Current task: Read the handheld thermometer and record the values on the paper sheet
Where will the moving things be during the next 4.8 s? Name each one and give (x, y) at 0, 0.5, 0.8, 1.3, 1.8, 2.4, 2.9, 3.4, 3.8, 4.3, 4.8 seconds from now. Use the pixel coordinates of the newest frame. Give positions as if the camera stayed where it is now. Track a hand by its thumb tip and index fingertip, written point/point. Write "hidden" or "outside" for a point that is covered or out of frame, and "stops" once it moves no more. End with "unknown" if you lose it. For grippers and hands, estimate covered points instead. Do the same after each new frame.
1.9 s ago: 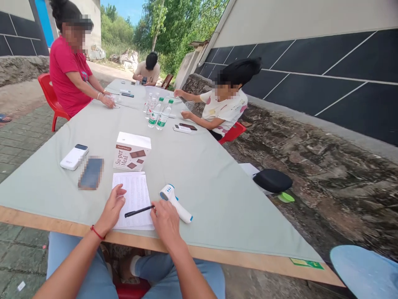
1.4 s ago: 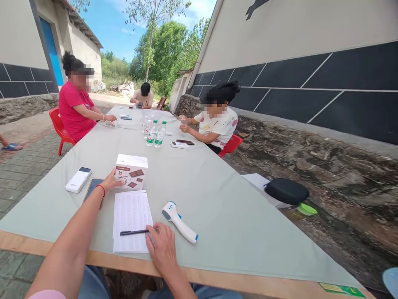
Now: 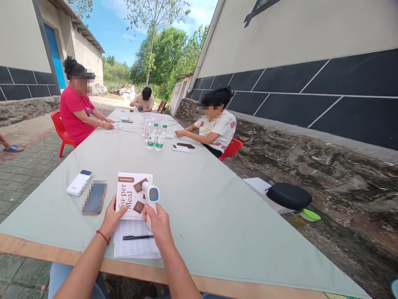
black pen: (141, 238) (141, 238) (141, 238) (141, 238) (141, 238) (141, 238) (141, 238) (142, 236) (185, 236) (184, 236) (179, 239)
white Super Meal box: (134, 195) (136, 195) (136, 194) (135, 194) (135, 194) (136, 194) (134, 175) stops
white and blue handheld thermometer: (151, 203) (147, 202) (147, 202) (147, 202) (165, 210) (181, 216) (175, 225) (182, 235) stops
left hand: (127, 204)/(123, 194) (128, 205)/(124, 195) (128, 205)/(125, 195) (129, 205)/(124, 195) (128, 203)/(124, 193) (128, 203)/(123, 194) (127, 186)/(121, 177) (125, 185)/(119, 175) (145, 253)/(149, 243) (151, 258)/(157, 248) (154, 259)/(159, 249)
right hand: (145, 203)/(146, 213) (141, 202)/(141, 210) (141, 202)/(142, 211) (141, 203)/(142, 211) (157, 211)/(153, 216) (175, 224)/(176, 210) (174, 231)/(172, 219) (157, 238)/(153, 241) (167, 235)/(169, 238) (163, 235)/(163, 236) (162, 238)/(161, 241)

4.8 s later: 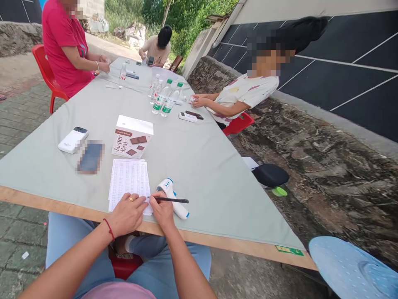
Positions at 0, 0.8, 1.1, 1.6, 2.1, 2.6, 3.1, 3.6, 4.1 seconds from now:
black pen: (169, 199) (171, 200) (170, 201) (170, 201) (170, 200) (171, 201) (171, 201) (171, 200) (169, 208)
right hand: (152, 197)/(151, 200) (153, 197)/(152, 200) (153, 198)/(152, 200) (153, 199)/(152, 201) (153, 198)/(153, 201) (153, 198)/(153, 201) (154, 199)/(153, 202) (154, 198)/(154, 200) (156, 193)/(154, 192)

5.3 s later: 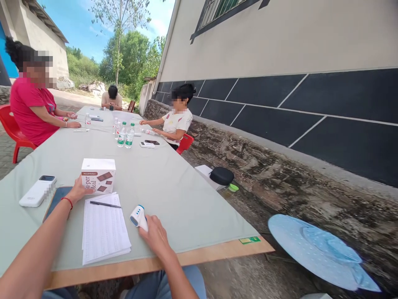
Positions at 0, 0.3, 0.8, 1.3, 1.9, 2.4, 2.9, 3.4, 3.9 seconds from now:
white Super Meal box: (98, 176) (97, 171) (108, 206) stops
white and blue handheld thermometer: (142, 221) (146, 214) (126, 222) (121, 216) (122, 216) (122, 217) (129, 224) (137, 226) (143, 225)
left hand: (98, 190)/(94, 177) (95, 183)/(83, 174) (101, 210)/(99, 203) (102, 213)/(96, 205) (102, 215)/(97, 205) stops
right hand: (144, 228)/(143, 222) (144, 222)/(144, 214) (119, 220)/(119, 226) (115, 213)/(114, 218) (116, 214)/(114, 218) (116, 215)/(114, 219) (122, 222)/(119, 231) (130, 223)/(126, 233) (136, 224)/(134, 232)

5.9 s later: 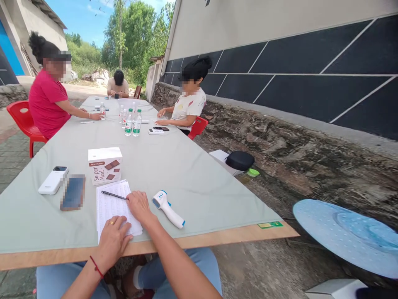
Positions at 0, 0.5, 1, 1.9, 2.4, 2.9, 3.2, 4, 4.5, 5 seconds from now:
black pen: (116, 196) (158, 214) (155, 218) stops
left hand: (129, 235)/(132, 229) (135, 238)/(137, 234) stops
right hand: (129, 199)/(127, 201) (144, 214)/(145, 214) (146, 220)/(146, 222) stops

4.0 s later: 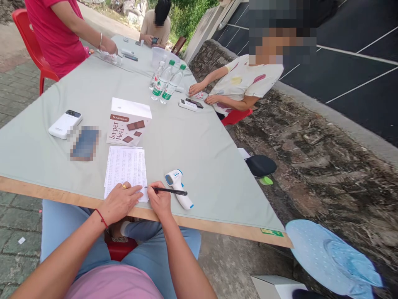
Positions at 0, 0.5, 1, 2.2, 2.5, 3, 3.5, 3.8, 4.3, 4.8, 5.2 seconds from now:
black pen: (167, 190) (167, 190) (167, 190) (142, 175) (123, 176) (128, 174) stops
white Super Meal box: (129, 122) (129, 122) (129, 122) (129, 122) (129, 122) (130, 122) (130, 122) (136, 129) (132, 137) stops
white and blue handheld thermometer: (178, 189) (178, 189) (178, 189) (178, 189) (178, 189) (178, 189) (178, 189) (178, 189) (174, 180) (174, 174) (138, 167)
left hand: (136, 199)/(140, 197) (137, 199)/(140, 197) (136, 199)/(140, 197) (134, 201)/(132, 202) (126, 205)/(122, 204) unknown
right hand: (150, 188)/(149, 190) (150, 188)/(149, 190) (150, 187)/(150, 190) (147, 175)/(143, 173) (136, 177)/(135, 174) (124, 186)/(126, 175) (123, 184)/(124, 171) (122, 187)/(124, 176) (162, 180)/(172, 172) (169, 181)/(170, 178) (132, 164)/(130, 172)

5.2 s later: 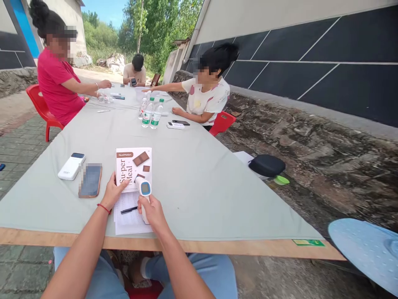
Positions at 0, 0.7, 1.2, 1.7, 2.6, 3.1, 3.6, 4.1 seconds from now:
black pen: (134, 208) (134, 208) (134, 208) (134, 208) (134, 208) (139, 208) (143, 205) (193, 219)
white Super Meal box: (134, 169) (134, 169) (134, 169) (134, 169) (136, 169) (129, 161) (132, 163) (134, 165)
white and blue handheld thermometer: (144, 198) (145, 199) (144, 199) (168, 202) (185, 200) (191, 208) stops
left hand: (129, 179)/(124, 173) (129, 180)/(124, 173) (130, 180)/(125, 173) (129, 179)/(124, 171) (130, 181)/(123, 171) (125, 177)/(116, 165) unknown
right hand: (139, 194)/(139, 203) (139, 195)/(136, 200) (138, 195)/(136, 200) (158, 204)/(154, 209) (185, 208)/(187, 201) (149, 207)/(144, 206) (154, 207)/(151, 208) (169, 208)/(170, 209)

